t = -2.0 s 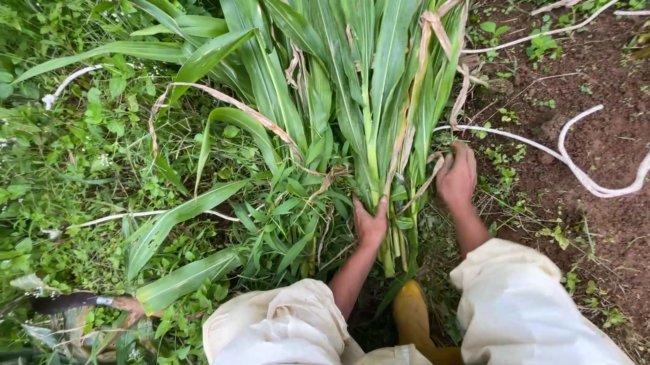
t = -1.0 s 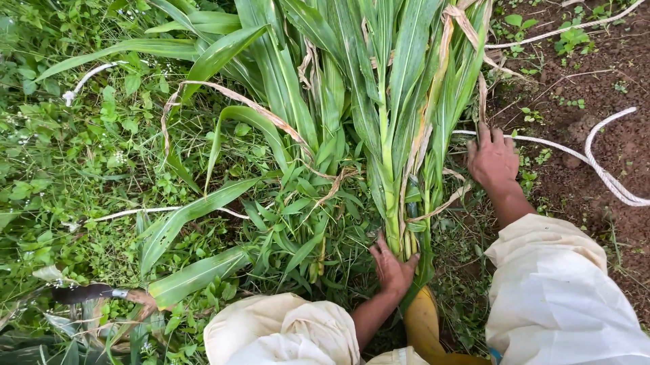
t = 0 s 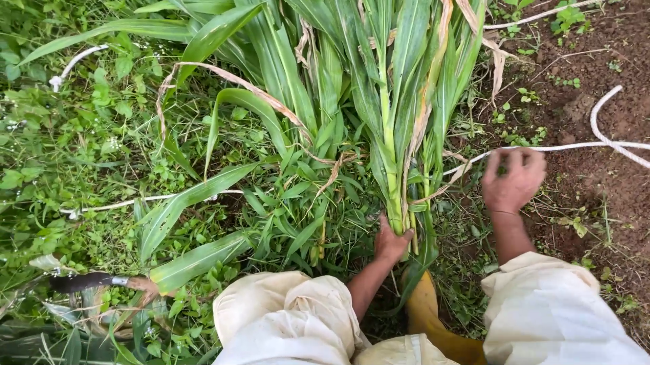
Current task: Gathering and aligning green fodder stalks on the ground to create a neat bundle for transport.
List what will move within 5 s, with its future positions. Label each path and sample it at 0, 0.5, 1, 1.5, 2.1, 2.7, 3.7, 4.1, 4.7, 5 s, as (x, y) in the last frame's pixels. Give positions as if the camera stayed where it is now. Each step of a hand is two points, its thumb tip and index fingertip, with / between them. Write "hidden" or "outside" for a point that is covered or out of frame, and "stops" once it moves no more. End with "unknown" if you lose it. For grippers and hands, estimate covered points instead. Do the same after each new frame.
bundle of green maize stalks: (404, 106) (393, 115) (387, 108) (392, 102) (368, 73) (368, 73) (368, 73) (368, 73) hidden hidden
white rope: (513, 149) outside stops
left hand: (411, 231)/(380, 211) (332, 195)/(303, 164) (334, 198)/(312, 162) (328, 197)/(312, 162) (312, 204)/(301, 189) (251, 273)/(241, 265) (215, 353)/(204, 348) outside outside outside
right hand: (497, 149)/(506, 156) (372, 191)/(385, 164) (362, 188)/(371, 153) (368, 183)/(369, 152) (268, 186)/(268, 175) (223, 277)/(220, 268) (201, 324)/(189, 315) outside/(172, 358) outside outside

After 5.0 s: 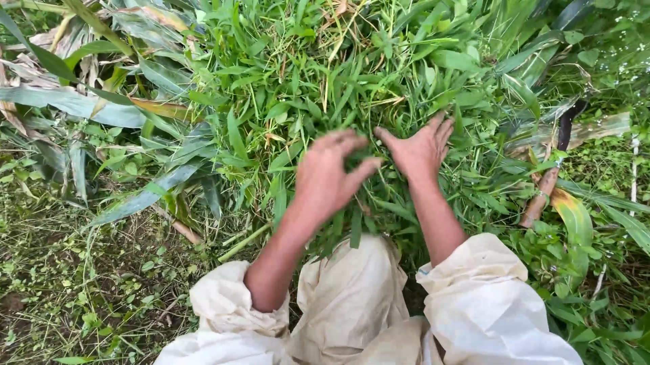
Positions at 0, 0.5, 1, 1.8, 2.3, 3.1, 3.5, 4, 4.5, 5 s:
armful of leafy cut grass: (345, 91) (369, 105) (409, 102) (420, 109) (424, 101) (488, 128) (515, 134) (583, 164) (574, 242) (644, 304)
left hand: (377, 164)/(364, 143) (330, 100)/(284, 57) (403, 141)/(408, 128) (423, 175)/(428, 155) (418, 102)/(351, 38) (440, 170)/(449, 101) (472, 201)/(493, 138) (589, 237)/(579, 141) (588, 289)/(537, 178) outside
right hand: (372, 130)/(443, 114) (398, 136)/(461, 126) (442, 178)/(465, 172) (435, 124)/(465, 133) (450, 143)/(466, 152) (468, 157)/(477, 159) (506, 139)/(485, 155) (523, 146)/(506, 161) (554, 207)/(542, 214) (635, 294)/(619, 297)

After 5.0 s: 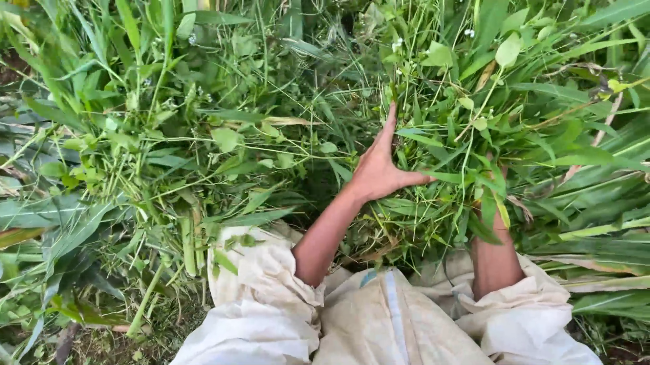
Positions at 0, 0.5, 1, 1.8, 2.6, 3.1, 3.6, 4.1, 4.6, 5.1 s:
armful of leafy cut grass: (467, 142) (511, 143) (627, 194) outside outside outside outside (645, 200) (613, 200) (613, 200)
left hand: (434, 179)/(393, 102) (494, 174)/(464, 84) (609, 212)/(616, 111) (619, 238)/outside (564, 197)/(609, 173) (584, 184)/(605, 168) (612, 195)/outside (563, 203)/(595, 183) (546, 209)/(539, 201) (417, 166)/(411, 157)
right hand: (450, 140)/(454, 148) (510, 157)/(513, 164) (644, 165)/(642, 183) outside (632, 257)/outside (599, 239)/(638, 239) (579, 239)/(607, 244) (606, 243)/(633, 244) (594, 134)/(618, 113) (396, 124)/(400, 105)

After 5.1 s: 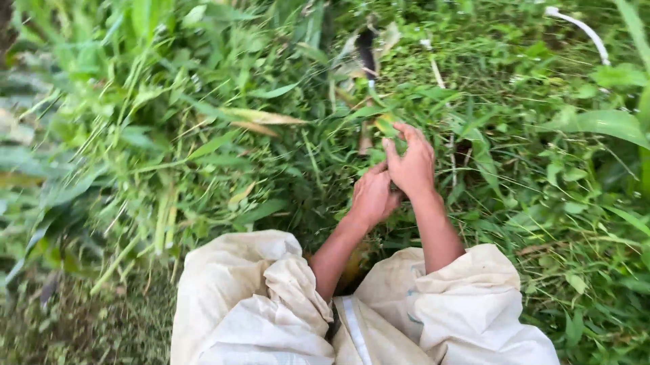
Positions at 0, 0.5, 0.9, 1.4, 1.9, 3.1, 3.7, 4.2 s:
bunch of maize stalks mixed with grass: (173, 117) (173, 117) (175, 99) (197, 92) (266, 90) (308, 107) (327, 114) (347, 126)
left hand: (402, 189)/(400, 178) (310, 166)/(309, 155) (176, 125)/(80, 106) (175, 137)/(143, 123) (219, 169)/(212, 137) (298, 189)/(255, 134) (251, 165)/(205, 119) (298, 166)/(284, 137)
right hand: (388, 142)/(396, 124) (343, 156)/(352, 135) (259, 170)/(280, 142) (235, 155)/(253, 128) (263, 160)/(294, 160) (278, 147)/(290, 149) (333, 161)/(363, 169) (358, 180)/(373, 182)

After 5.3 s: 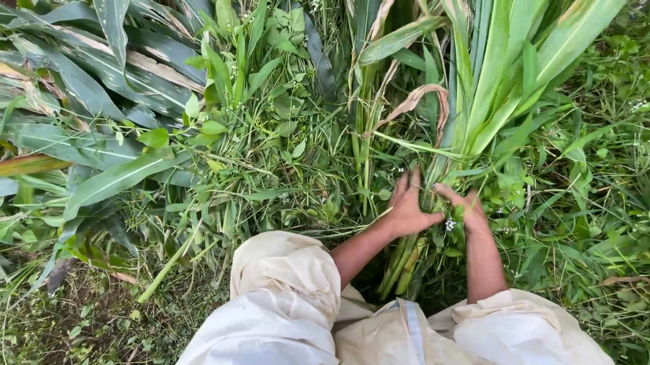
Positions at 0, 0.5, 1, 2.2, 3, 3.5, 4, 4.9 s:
bunch of maize stalks mixed with grass: (452, 147) (447, 161) (445, 161) (623, 198) outside outside outside outside
left hand: (442, 212)/(412, 163) (440, 200)/(389, 162) (436, 198)/(390, 165) outside/(551, 166) outside outside outside/(641, 277) outside
right hand: (432, 187)/(466, 190) (449, 195)/(471, 197) (444, 196)/(466, 199) (591, 218)/(621, 225) outside outside outside (618, 363)/outside

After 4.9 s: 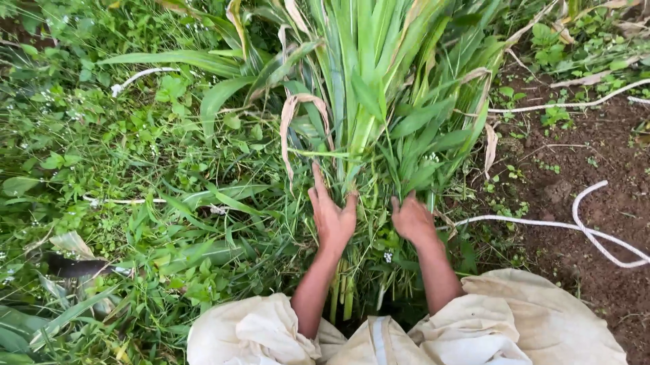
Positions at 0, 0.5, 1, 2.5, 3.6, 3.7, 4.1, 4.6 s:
bunch of maize stalks mixed with grass: (371, 147) (363, 149) (370, 147) (383, 134) (388, 129) (386, 130) (384, 130) (380, 135)
left hand: (354, 196)/(313, 163) (353, 191)/(326, 181) (367, 182)/(348, 175) (386, 191)/(349, 157) (386, 174)/(353, 155) stops
right hand: (390, 199)/(407, 203) (387, 193)/(411, 193) (384, 194)/(401, 208) (394, 172)/(406, 185) (392, 175)/(401, 193) (391, 175)/(401, 194) (397, 178)/(420, 146) (394, 182)/(404, 152)

